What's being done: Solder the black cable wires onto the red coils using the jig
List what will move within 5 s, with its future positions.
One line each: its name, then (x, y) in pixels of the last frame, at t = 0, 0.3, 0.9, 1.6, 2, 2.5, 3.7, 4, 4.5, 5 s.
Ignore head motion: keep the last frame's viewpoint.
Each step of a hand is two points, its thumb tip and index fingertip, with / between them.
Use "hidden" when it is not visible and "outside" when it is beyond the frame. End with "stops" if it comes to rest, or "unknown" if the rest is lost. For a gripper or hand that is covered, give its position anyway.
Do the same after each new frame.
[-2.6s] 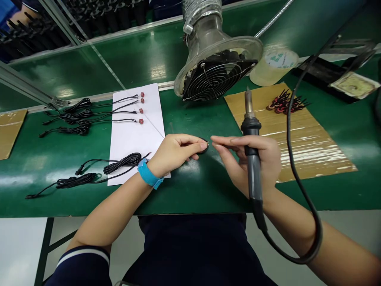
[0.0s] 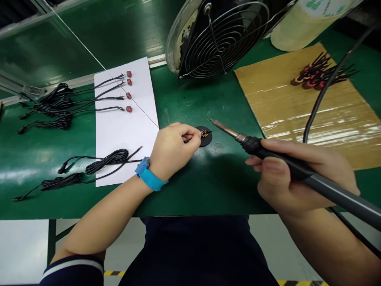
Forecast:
soldering iron: (298, 168) (281, 155) (232, 138) (230, 135) (238, 136) (284, 180) (284, 186) (283, 186) (242, 160) (237, 147)
left hand: (197, 135)/(201, 140) (197, 136)/(200, 139) (196, 135)/(200, 134) (197, 135)/(201, 132) (197, 134)/(196, 127) (199, 136)/(196, 134) (197, 137)/(198, 137) (198, 136)/(198, 137) (198, 140)/(198, 140) (199, 139)/(201, 137)
right hand: (255, 158)/(259, 145) (231, 136)/(233, 117) (208, 132)/(204, 124) (207, 132)/(205, 122) (213, 129)/(211, 124) (247, 170)/(260, 148) (247, 177)/(262, 158) (248, 176)/(263, 157) (218, 148)/(210, 138) (208, 143)/(211, 130)

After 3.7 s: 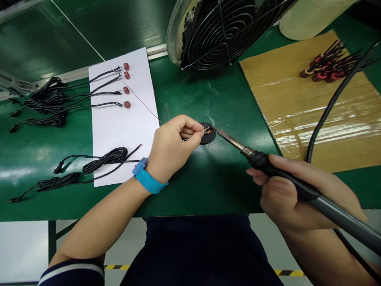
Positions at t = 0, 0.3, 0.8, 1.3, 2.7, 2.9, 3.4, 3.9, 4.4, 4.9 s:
soldering iron: (298, 186) (297, 186) (250, 159) (244, 144) (237, 133) (251, 137) (240, 145) (293, 198) (285, 198) (282, 197)
left hand: (200, 133)/(202, 134) (201, 133)/(201, 134) (201, 137)/(201, 137) (203, 136)/(205, 133) (200, 131)/(202, 140) (198, 132)/(202, 140) (200, 132)/(202, 141) (204, 132)/(203, 144) stops
right hand: (254, 176)/(274, 156) (255, 175)/(276, 156) (223, 146)/(215, 135) (212, 140)/(217, 126) (208, 136)/(218, 123) (214, 137)/(223, 128) (217, 139)/(214, 135) (246, 180)/(265, 166) (243, 181)/(256, 167) (240, 181)/(254, 165)

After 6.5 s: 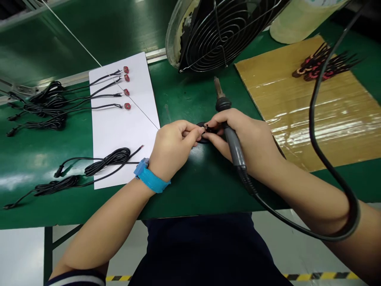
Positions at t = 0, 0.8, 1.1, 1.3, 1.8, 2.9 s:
soldering iron: (232, 137) (293, 119) (303, 139) (328, 123) (302, 124) (332, 116)
bundled black cable: (108, 161) (91, 167) (85, 170) (83, 172) (77, 173) (74, 175)
red coil with black leads: (207, 128) (237, 129) (252, 126) (253, 125) (247, 133) (251, 126)
left hand: (202, 129)/(202, 136) (207, 134)/(207, 137) (200, 131)/(202, 135) (203, 134)/(206, 138) (209, 138)/(210, 140) (209, 141)/(213, 140)
right hand: (207, 135)/(211, 130) (230, 138)/(244, 117) (245, 133)/(237, 128) (238, 138)/(241, 121) (226, 142)/(236, 115) (230, 133)/(259, 101)

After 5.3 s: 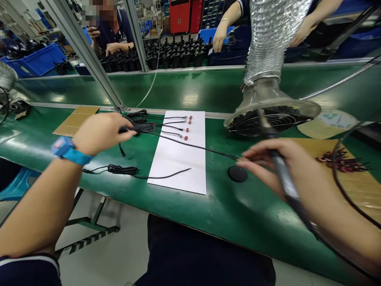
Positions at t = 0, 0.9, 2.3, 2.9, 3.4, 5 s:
soldering iron: (281, 168) outside (258, 173) (277, 181) (279, 177) (268, 180)
red coil with black leads: (247, 160) (187, 142) stops
left hand: (137, 133)/(131, 130) (196, 172)/(191, 175) (234, 172)/(236, 169) (241, 172)/(240, 172) (245, 171)/(244, 170) (184, 172)/(178, 164)
right hand: (238, 161)/(249, 153) outside/(375, 172) (251, 173)/(249, 172) (256, 177)/(260, 171) (258, 173)/(262, 171) (261, 172)/(255, 171)

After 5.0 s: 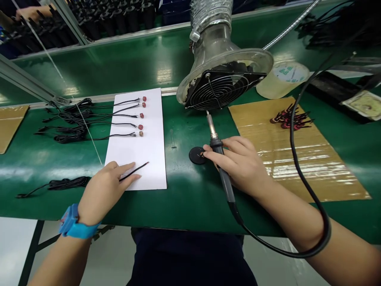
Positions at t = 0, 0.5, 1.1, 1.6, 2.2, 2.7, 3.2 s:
soldering iron: (220, 163) (211, 157) (233, 155) (240, 161) (249, 167) (217, 172) hidden
bundled black cable: (68, 184) (77, 185) (93, 186) (107, 180) (103, 181) (103, 182) (106, 185)
right hand: (215, 155)/(206, 156) (205, 153)/(195, 151) (209, 156)/(205, 147) (206, 155)/(216, 147) (206, 163)/(225, 152) (201, 168)/(202, 169) unknown

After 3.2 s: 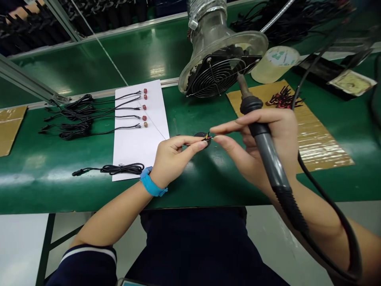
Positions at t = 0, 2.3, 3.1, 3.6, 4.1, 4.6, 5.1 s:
soldering iron: hidden (268, 162) (248, 151) (268, 155) (270, 165) (264, 166) (265, 165)
bundled black cable: (122, 168) (133, 163) (128, 164) (127, 164) (131, 163) stops
left hand: (206, 144)/(207, 143) (205, 138)/(206, 139) (214, 142)/(210, 147) (206, 136)/(206, 140) (202, 136)/(203, 140) stops

